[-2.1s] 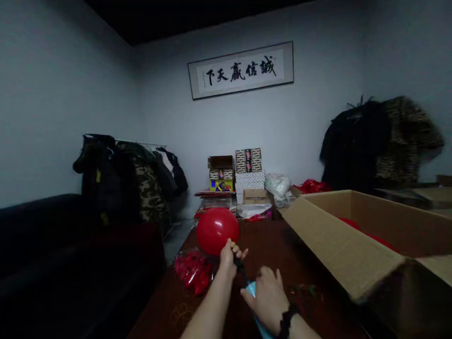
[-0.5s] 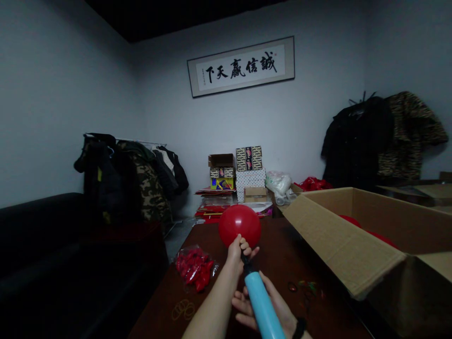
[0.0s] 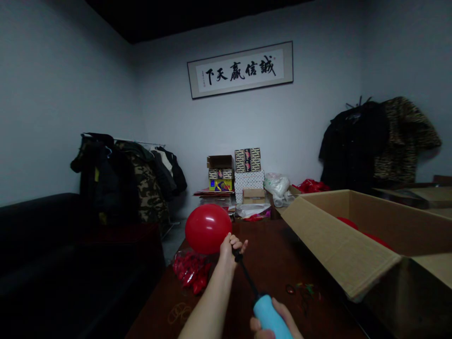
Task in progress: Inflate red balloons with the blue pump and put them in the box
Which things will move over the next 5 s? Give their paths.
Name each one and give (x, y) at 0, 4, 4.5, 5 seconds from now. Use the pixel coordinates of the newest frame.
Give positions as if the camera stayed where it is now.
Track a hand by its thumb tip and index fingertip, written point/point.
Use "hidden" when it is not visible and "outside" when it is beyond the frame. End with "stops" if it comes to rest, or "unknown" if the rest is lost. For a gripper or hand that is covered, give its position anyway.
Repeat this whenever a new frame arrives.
inflated red balloon: (208, 229) (222, 234) (206, 234) (217, 239)
blue hand pump: hidden (255, 301) (260, 310) (265, 320)
left hand: (232, 233)/(230, 242) (235, 239)/(232, 252) (226, 239)/(225, 249) (229, 238)/(226, 249)

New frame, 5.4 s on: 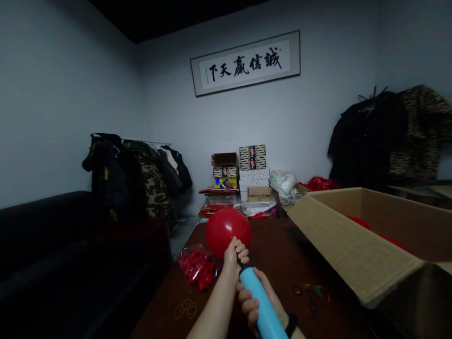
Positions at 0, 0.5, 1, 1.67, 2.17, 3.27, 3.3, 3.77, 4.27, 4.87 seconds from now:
inflated red balloon: (228, 233) (215, 226) (223, 235) (221, 240) (231, 237) (228, 241) (229, 242) (234, 240) (227, 241) (242, 235)
blue hand pump: (260, 301) (264, 304) (269, 308) (271, 310) (272, 312) (273, 313) (272, 311) (273, 311) (279, 319) (270, 318)
left hand: (238, 236)/(236, 248) (230, 229)/(227, 239) (239, 233)/(236, 245) (236, 235)/(234, 244) (242, 242)/(239, 253) (241, 241)/(238, 251) (242, 241)/(240, 252) (243, 241)/(241, 251) (241, 243)/(240, 253) (243, 239)/(248, 255)

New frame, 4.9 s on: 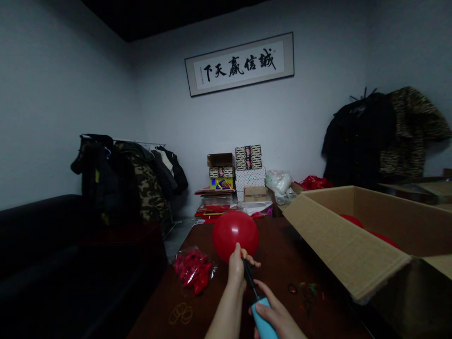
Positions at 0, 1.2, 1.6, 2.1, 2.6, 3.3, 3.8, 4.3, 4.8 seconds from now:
inflated red balloon: (236, 236) (215, 259) (222, 261) (250, 249) (254, 277) (249, 273) (244, 282) (244, 280) (240, 272)
blue hand pump: (263, 320) (262, 290) (264, 300) (276, 297) stops
left hand: (237, 241)/(243, 257) (229, 273)/(230, 295) (234, 282)/(240, 307) (244, 282)/(247, 308) (232, 275)/(236, 278) (235, 281)/(240, 278) (240, 280)/(243, 285) (243, 288)/(247, 290) (243, 291)/(246, 295)
right hand: (259, 305)/(256, 284) (262, 288)/(264, 273) (264, 290)/(266, 274) (243, 279)/(230, 274) (242, 276)/(238, 276) (243, 282)/(232, 269) (291, 276)/(285, 267) (316, 316)/(313, 319) (306, 304)/(304, 304)

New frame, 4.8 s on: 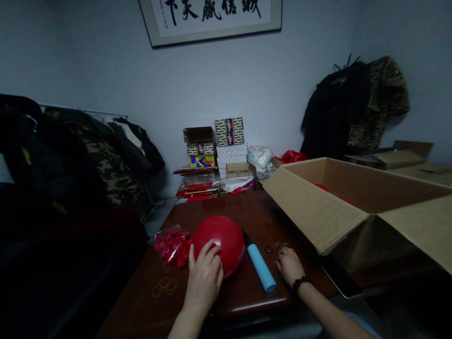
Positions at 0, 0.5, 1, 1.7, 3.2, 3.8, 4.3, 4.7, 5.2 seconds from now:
inflated red balloon: (218, 248) (215, 250) (223, 243) (219, 225) (222, 236) (224, 236) (220, 240) (222, 233) (225, 243)
thin rubber band: hidden hidden (224, 222) (231, 213) hidden hidden hidden hidden hidden
left hand: (220, 264)/(224, 267) (223, 262)/(227, 264) (198, 229)/(203, 230) (221, 220)/(224, 221) (214, 221)/(217, 223) (217, 231)/(220, 232) (219, 237)/(222, 238) (220, 242)/(223, 240) (221, 245)/(226, 245)
right hand: (279, 261)/(277, 261) (258, 242)/(256, 244) (232, 215)/(231, 218) (235, 216)/(234, 218) (227, 232)/(225, 232) (222, 233)/(220, 233) (225, 238)/(225, 242) (220, 246)/(219, 247) (223, 230)/(221, 220)

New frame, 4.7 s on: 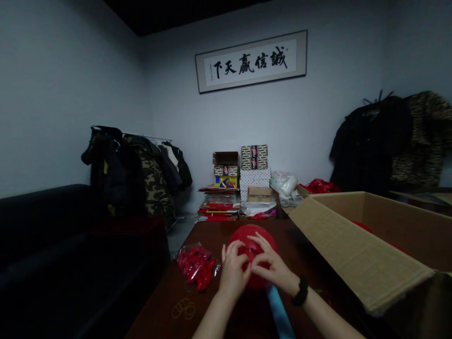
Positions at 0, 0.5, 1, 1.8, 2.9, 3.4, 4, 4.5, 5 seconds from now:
inflated red balloon: (253, 257) (255, 268) (262, 268) (257, 280) (261, 288) (256, 283) (247, 301) (243, 294) (251, 299)
left hand: (249, 266)/(252, 266) (251, 271)/(256, 271) (247, 262)/(251, 263) (246, 265)/(247, 268) (245, 272)/(248, 272) (235, 284)/(240, 280) (221, 254)/(226, 264) (230, 258)/(231, 247) (246, 281)/(249, 261)
right hand: (252, 270)/(251, 271) (253, 254)/(251, 243) (250, 265)/(247, 262) (249, 265)/(245, 267) (249, 277)/(246, 280) (250, 270)/(245, 272) (246, 273)/(243, 274) (243, 278)/(240, 279) (245, 280)/(243, 285)

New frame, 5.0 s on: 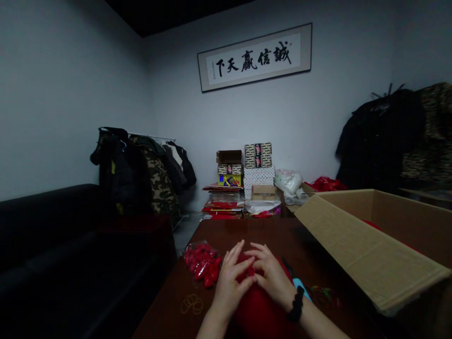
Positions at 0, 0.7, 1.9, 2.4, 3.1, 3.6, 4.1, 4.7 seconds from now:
inflated red balloon: (259, 296) (251, 301) (242, 302) (255, 300) (255, 298) (255, 292) (270, 310) (263, 305)
left hand: (254, 278)/(256, 259) (247, 267)/(249, 269) (248, 269)/(253, 271) (248, 263)/(252, 264) (248, 261)/(251, 264) (252, 261)/(255, 266) (252, 262)/(257, 261) (249, 266)/(259, 260)
right hand: (252, 277)/(251, 282) (250, 270)/(242, 268) unknown

